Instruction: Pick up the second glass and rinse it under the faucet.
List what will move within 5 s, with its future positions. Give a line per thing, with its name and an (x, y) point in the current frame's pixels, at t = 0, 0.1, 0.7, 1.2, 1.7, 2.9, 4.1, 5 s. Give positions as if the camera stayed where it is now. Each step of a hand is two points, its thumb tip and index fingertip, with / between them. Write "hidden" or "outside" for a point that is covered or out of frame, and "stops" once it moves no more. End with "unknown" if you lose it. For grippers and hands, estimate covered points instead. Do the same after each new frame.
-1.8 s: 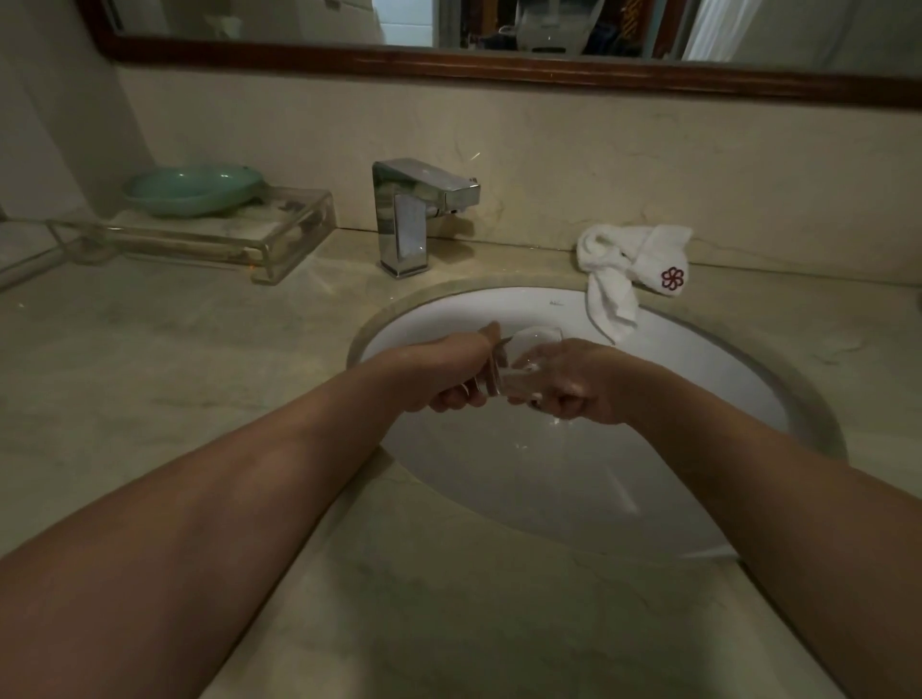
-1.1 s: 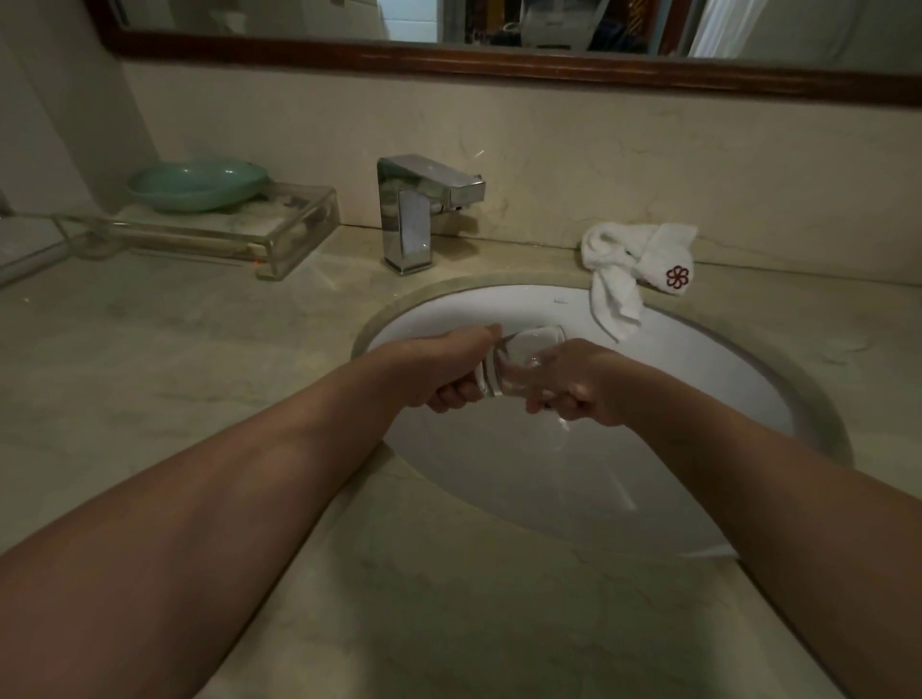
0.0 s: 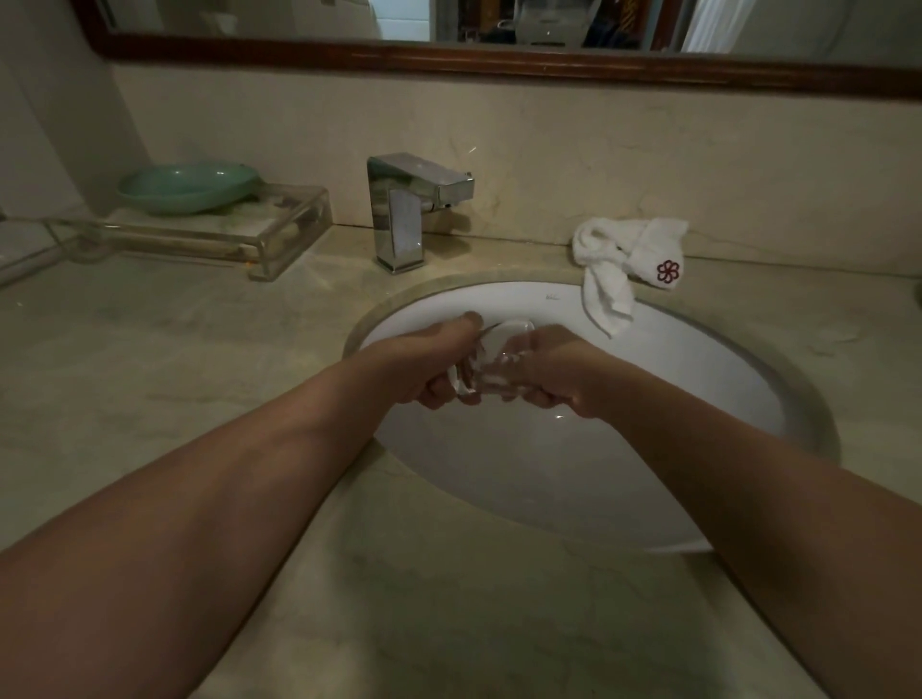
clear drinking glass: (497, 359) (501, 347) (504, 338) (508, 341) (502, 343) (501, 337) (491, 340) (500, 342)
left hand: (471, 317)/(480, 377) (466, 300)/(481, 364) (468, 298)/(478, 365) (486, 307)/(494, 341) (485, 305)/(489, 365) (470, 300)/(485, 358) (471, 290)/(480, 337) (485, 324)/(494, 366)
right hand: (497, 371)/(495, 370) (501, 353)/(498, 364) (502, 348)/(505, 364) (501, 351)/(506, 373) (495, 355)/(490, 368) (497, 348)/(500, 368) (484, 373)/(485, 376) (480, 343)/(493, 375)

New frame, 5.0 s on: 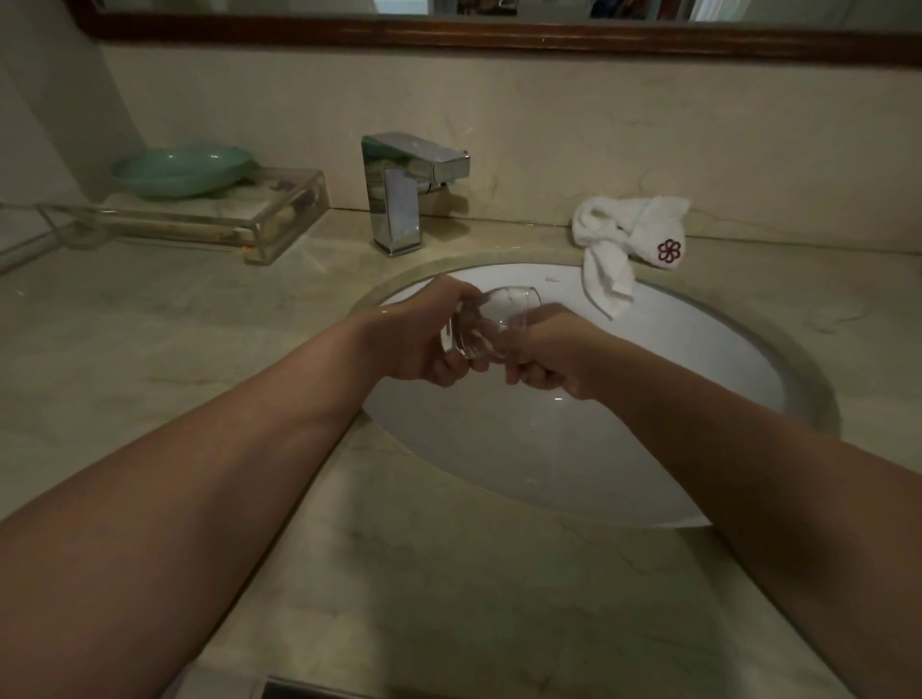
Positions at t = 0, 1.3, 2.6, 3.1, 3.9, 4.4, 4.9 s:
clear drinking glass: (497, 323) (490, 319) (504, 320) (488, 325) (483, 338) (479, 331) (494, 318)
left hand: (482, 305)/(491, 348) (471, 293)/(469, 321) (466, 264)/(468, 308) (466, 264)/(473, 321) (459, 289)/(471, 339) (468, 276)/(461, 299) (491, 260)/(477, 289)
right hand: (477, 324)/(491, 357) (480, 342)/(504, 361) (486, 353)/(484, 354) (482, 358)/(473, 370) (473, 352)/(486, 382) (483, 346)/(474, 342) (522, 264)/(467, 322)

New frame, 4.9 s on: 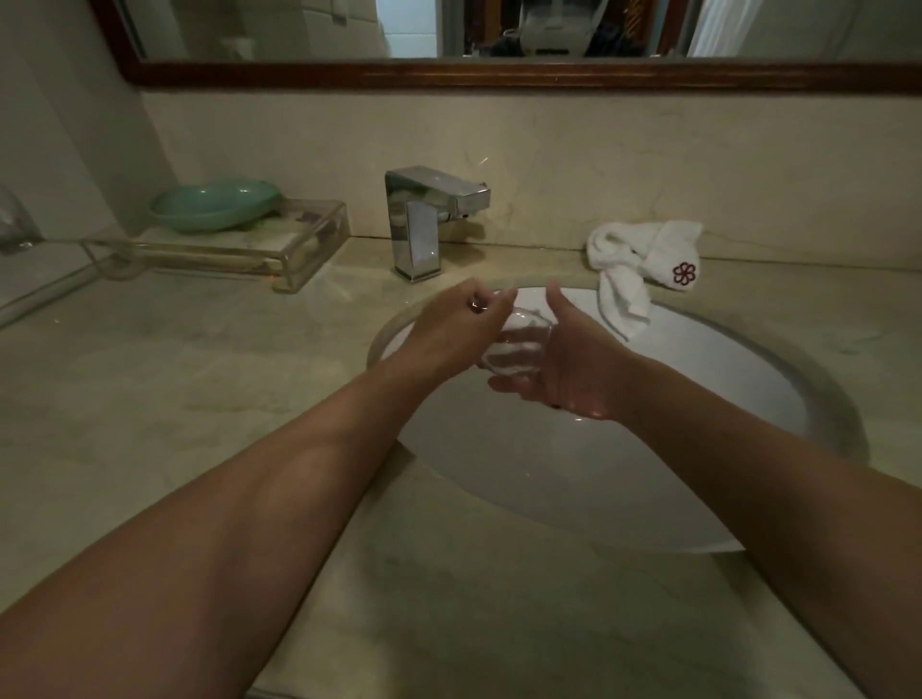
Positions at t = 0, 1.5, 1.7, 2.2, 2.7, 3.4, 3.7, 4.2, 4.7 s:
clear drinking glass: (516, 343) (471, 328) (468, 335) (468, 328) (468, 336) (469, 334) stops
left hand: (512, 287)/(498, 314) (492, 300)/(483, 335) (489, 308)/(477, 334) (469, 310)/(484, 329) (460, 326)/(473, 335) (459, 330)/(472, 339) (459, 320)/(477, 341) (463, 315)/(483, 346) (460, 308)/(486, 343)
right hand: (542, 290)/(489, 347) (477, 191)/(471, 195) (469, 211)/(474, 196) (454, 292)/(478, 308) (456, 307)/(468, 314) (492, 285)/(485, 320) (485, 287)/(489, 321) (482, 284)/(482, 316) (455, 297)/(473, 319)

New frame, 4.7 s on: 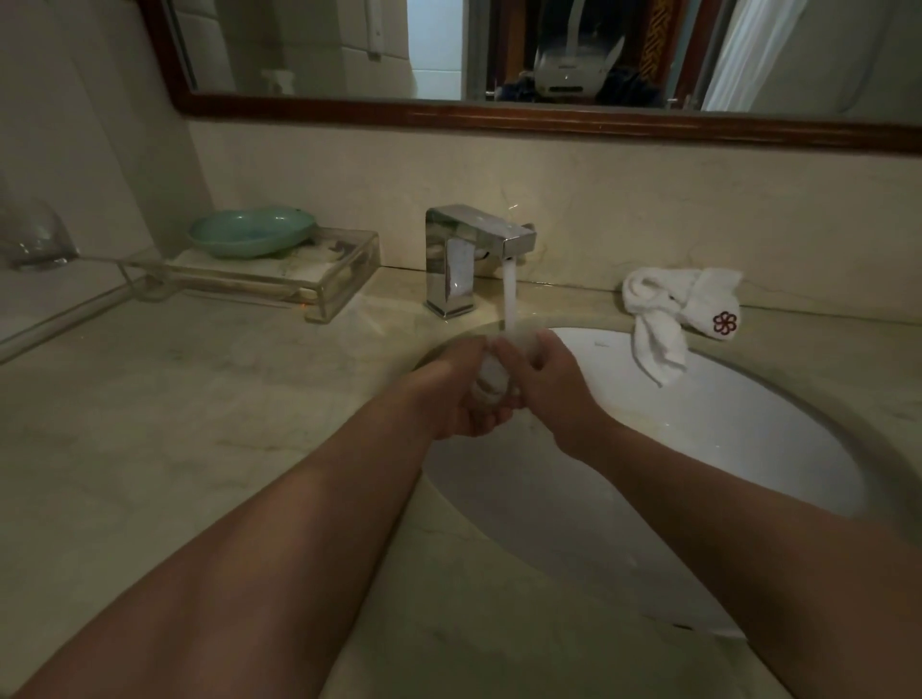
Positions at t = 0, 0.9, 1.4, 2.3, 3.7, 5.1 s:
left hand: (495, 348)/(521, 385) (493, 343)/(502, 382) (504, 344)/(507, 385) (499, 325)/(514, 380) (492, 353)/(507, 372) (488, 362)/(518, 377)
right hand: (493, 337)/(507, 359) (547, 328)/(524, 363) (547, 326)/(529, 365) (523, 320)/(515, 352) (510, 329)/(501, 355) (495, 342)/(493, 344)

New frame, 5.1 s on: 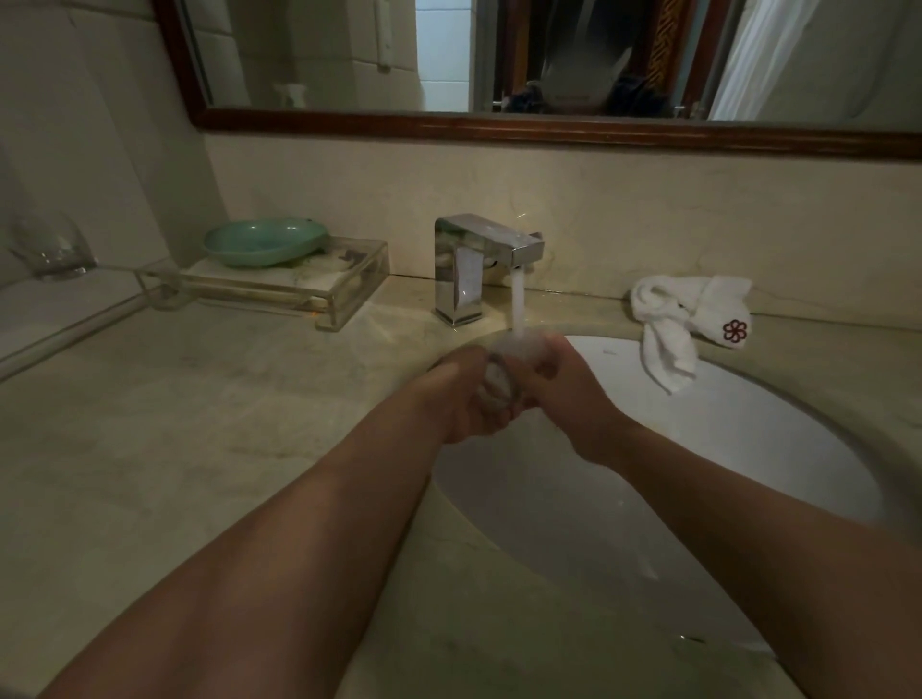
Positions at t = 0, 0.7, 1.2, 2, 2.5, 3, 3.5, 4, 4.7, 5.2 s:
clear drinking glass: (510, 368) (511, 375) (512, 379) (511, 372) (507, 367) (506, 376) (506, 368) (501, 366) (523, 390) (523, 393)
left hand: (496, 370)/(526, 384) (503, 381)/(521, 395) (513, 345)/(525, 380) (516, 346)/(519, 370) (504, 368)/(523, 385) (503, 326)/(516, 379) (521, 358)/(539, 384) (503, 343)/(531, 390) (507, 372)/(536, 383) (491, 353)/(503, 377)
right hand: (504, 351)/(501, 352) (553, 331)/(529, 357) (548, 335)/(528, 359) (558, 331)/(532, 357) (523, 338)/(511, 346) (525, 334)/(515, 353) (520, 331)/(512, 344) (521, 331)/(508, 334) (495, 386)/(490, 372) (492, 397)/(500, 374)

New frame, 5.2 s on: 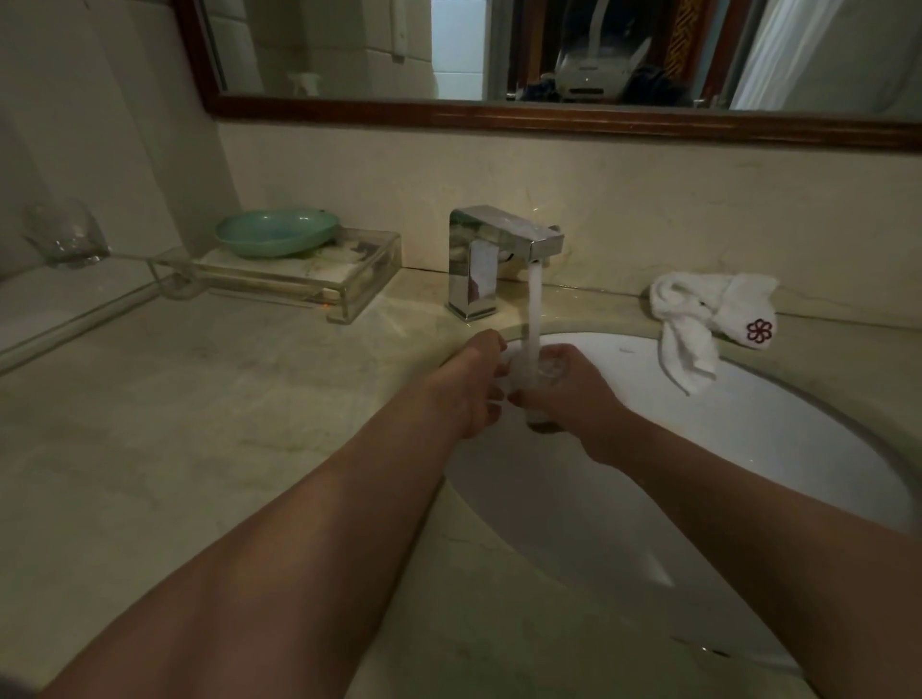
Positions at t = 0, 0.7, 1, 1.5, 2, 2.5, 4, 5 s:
clear drinking glass: (537, 391) (535, 405) (542, 392) (546, 393) (542, 394) (549, 400) (532, 376) (626, 392)
left hand: (505, 348)/(517, 373) (509, 344)/(522, 368) (512, 342)/(524, 366) (498, 338)/(523, 366) (509, 332)/(528, 364) (513, 342)/(531, 369) (550, 355)/(538, 367) (564, 388)/(575, 415)
right hand: (505, 394)/(514, 371) (508, 407)/(506, 384) (512, 394)/(519, 367) (510, 403)/(515, 378) (513, 386)/(511, 377) (525, 418)/(535, 377) (559, 282)/(552, 232) (640, 342)/(635, 359)

